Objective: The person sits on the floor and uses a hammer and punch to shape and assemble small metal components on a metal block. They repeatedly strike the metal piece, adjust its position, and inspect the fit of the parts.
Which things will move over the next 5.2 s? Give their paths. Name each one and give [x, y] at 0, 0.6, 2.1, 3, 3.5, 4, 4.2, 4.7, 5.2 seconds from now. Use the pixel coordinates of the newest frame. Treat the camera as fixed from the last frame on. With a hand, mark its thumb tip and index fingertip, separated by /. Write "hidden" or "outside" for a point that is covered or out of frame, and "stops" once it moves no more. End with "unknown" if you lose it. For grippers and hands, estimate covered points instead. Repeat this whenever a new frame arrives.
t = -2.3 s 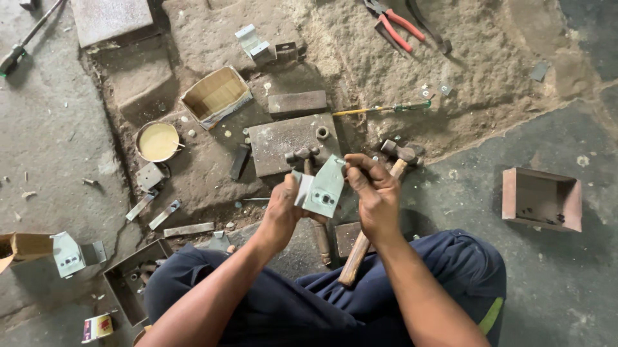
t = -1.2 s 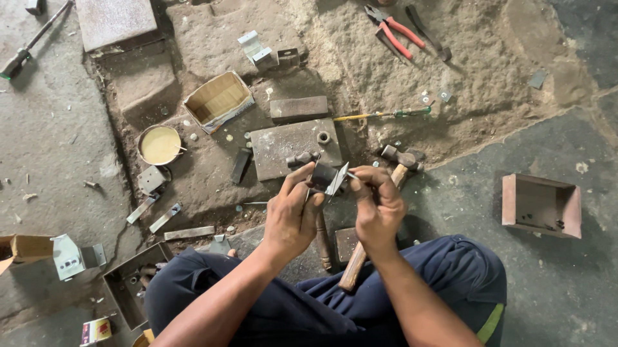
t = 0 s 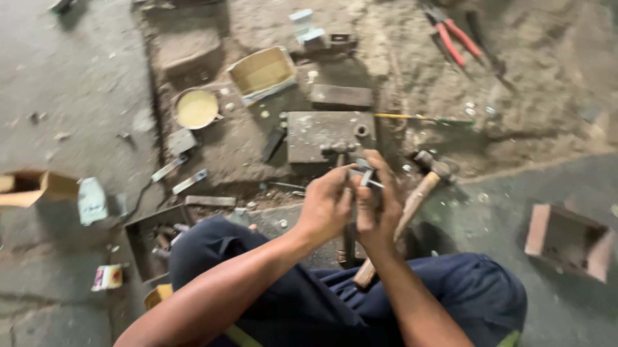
tapered metal bracket with pin: [364, 175] [381, 182] [351, 189] [380, 185] [375, 182] [375, 190] [375, 193] [378, 191] [367, 173]
left hand: [350, 188]/[358, 173] [374, 210]/[367, 197] [352, 186]/[360, 188] [370, 208]/[359, 202] [371, 198]/[356, 200] [358, 177]/[370, 192] [360, 178]/[374, 196] [358, 179]/[376, 192] [340, 164]/[361, 173]
right hand: [365, 184]/[373, 158] [410, 170]/[383, 167] [352, 196]/[357, 178] [398, 169]/[378, 165] [398, 166]/[379, 163] [397, 166]/[381, 166] [391, 167]/[368, 169] [406, 169]/[384, 168] [441, 158]/[424, 150]

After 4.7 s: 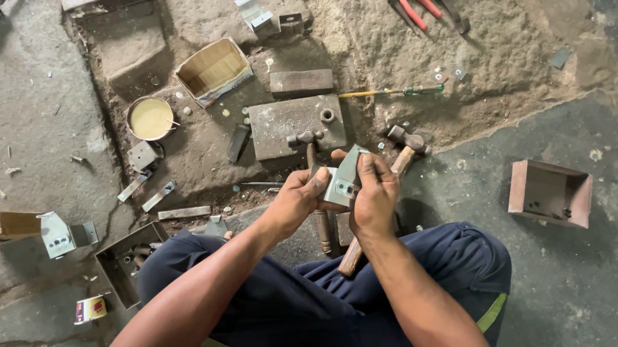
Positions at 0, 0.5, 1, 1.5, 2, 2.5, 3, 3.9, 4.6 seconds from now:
tapered metal bracket with pin: [345, 179] [332, 162] [337, 181] [337, 179] [339, 161] [350, 174] [315, 163] [332, 195] [337, 187]
left hand: [323, 170]/[345, 180] [303, 157]/[327, 163] [316, 165]/[336, 179] [317, 164]/[336, 177] [328, 164]/[331, 162] [335, 172]/[333, 171] [286, 152]/[306, 154] [326, 191]/[328, 179] [337, 186]/[337, 181]
right hand: [368, 153]/[347, 155] [402, 138]/[385, 131] [364, 157]/[352, 154] [363, 153]/[349, 151] [363, 158]/[362, 134] [366, 153]/[361, 149] [354, 164]/[333, 157] [345, 169]/[336, 164] [333, 184]/[332, 177]

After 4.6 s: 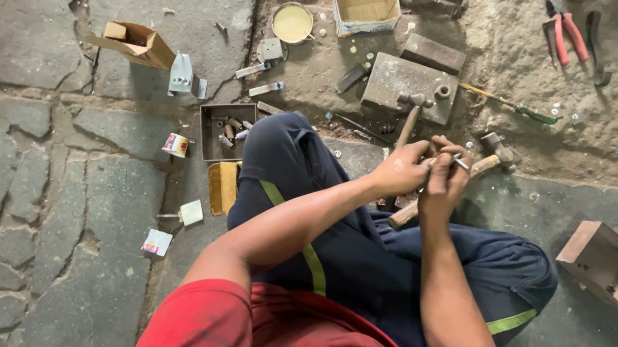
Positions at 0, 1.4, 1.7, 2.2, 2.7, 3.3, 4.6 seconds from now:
tapered metal bracket with pin: [439, 162] [463, 178] [465, 175] [470, 176] [471, 172] [471, 176] [469, 181]
left hand: [437, 162]/[434, 159] [449, 189]/[449, 185] [443, 194]/[437, 187] [455, 201]/[440, 188] [456, 185]/[445, 184] [458, 193]/[437, 190] [443, 164]/[455, 184]
right hand: [446, 155]/[443, 149] [502, 170]/[490, 156] [499, 171]/[479, 161] [499, 170]/[484, 156] [487, 176]/[485, 158] [502, 178]/[491, 162] [503, 168]/[497, 155]

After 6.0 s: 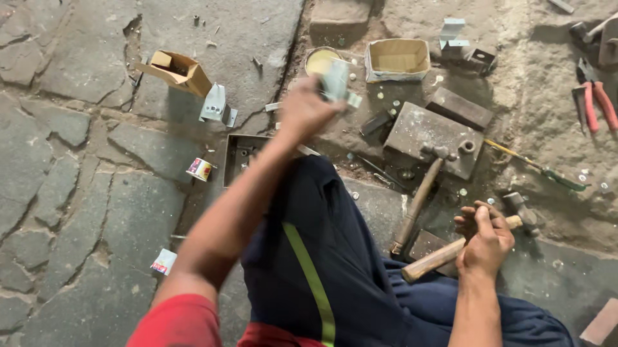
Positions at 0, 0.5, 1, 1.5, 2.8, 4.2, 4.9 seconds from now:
tapered metal bracket with pin: [335, 82] [255, 70] stops
tapered metal bracket with pin: [214, 103] [214, 103] [219, 95] [220, 89] [253, 99] stops
small ball-peen hammer: [419, 200] [419, 200] [419, 200] [419, 200] [434, 210] [417, 224] [435, 232]
large ball-peen hammer: [462, 248] [462, 248] [462, 248] [462, 248] [462, 248] [462, 248] [486, 264]
small square metal plate with rivet: [582, 178] [582, 178] [582, 178] [582, 178] [582, 178] outside [457, 158]
left hand: [345, 106]/[326, 97] [267, 79]/[242, 71] [230, 76]/[206, 68] [235, 101]/[210, 100] [474, 176]/[456, 166] [440, 242]/[444, 235] [436, 183]/[433, 185]
right hand: [485, 207]/[480, 202] [471, 206]/[467, 200] [469, 203]/[467, 198] [466, 204]/[462, 201] [479, 211]/[474, 205] outside [525, 233]/[534, 245]

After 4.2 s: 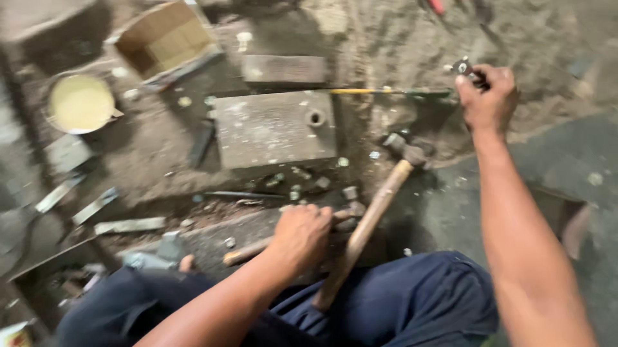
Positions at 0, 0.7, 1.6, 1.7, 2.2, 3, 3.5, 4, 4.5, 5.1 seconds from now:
small ball-peen hammer: [285, 236] [299, 240] stops
large ball-peen hammer: [370, 224] [371, 218] [413, 199] [413, 203] [401, 213] [398, 236] [396, 238] [446, 226] [370, 218] [423, 232]
dark steel punch: [201, 145] [201, 145] [201, 145] [201, 145] [196, 128] [256, 98] [260, 99] [280, 111] [255, 116] [251, 111]
small square metal plate with rivet: [464, 67] [269, 147] stops
left hand: [320, 231]/[320, 219] [277, 177]/[277, 178] [218, 173]/[221, 164] [205, 163]/[204, 155] [197, 143]/[185, 141] [266, 119]/[258, 92] [266, 120]/[266, 102] [276, 137]/[270, 119] [257, 135]/[256, 111] [260, 129]/[251, 104]
right hand: [452, 82]/[460, 74] [381, 172]/[397, 173] [409, 158]/[407, 164] [409, 163]/[406, 168] [393, 181]/[400, 186] [392, 206]/[389, 207] [383, 214]/[383, 213] [422, 249]/[429, 244] [347, 230]/[351, 211] [404, 256]/[406, 232]

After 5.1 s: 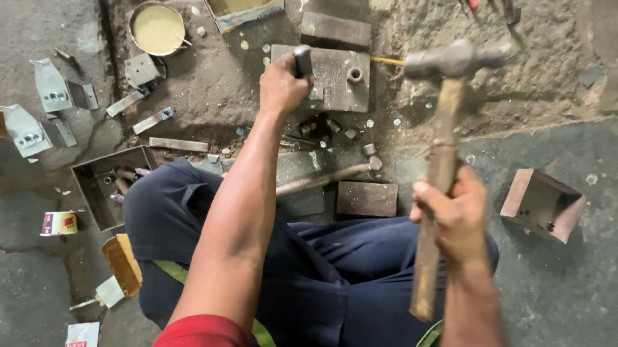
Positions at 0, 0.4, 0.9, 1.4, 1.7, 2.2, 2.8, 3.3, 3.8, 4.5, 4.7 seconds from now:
large ball-peen hammer: [439, 175] [407, 158] [414, 180] [423, 170] [426, 166] [377, 142] [419, 164] [413, 166] [414, 162] [421, 140] [402, 145]
dark steel punch: [302, 63] [315, 73] [296, 63] [296, 63] [297, 63] [309, 80] [276, 63] [283, 59] [300, 52] [318, 66] [307, 57]
small square metal plate with rivet: [316, 93] [316, 93] [316, 93] [316, 93] [316, 93] [315, 88] [313, 82] [322, 79] stops
left hand: [310, 76]/[307, 53] [314, 84]/[307, 77] [307, 68]/[297, 65] [305, 74]/[297, 69] [305, 75]/[297, 70] [307, 89]/[303, 82] [284, 57]/[278, 62] [293, 59]/[285, 59] [313, 57]/[301, 56] [312, 81]/[310, 73] [306, 74]/[299, 57]
right hand: [423, 185]/[427, 169] [379, 139]/[392, 122] [404, 175]/[403, 162] [414, 170]/[412, 158] [413, 165]/[411, 151] [369, 147]/[380, 132] [406, 163]/[406, 154] [401, 164]/[401, 155] [401, 163]/[401, 154] [386, 126]/[389, 118] [382, 154]/[384, 142]

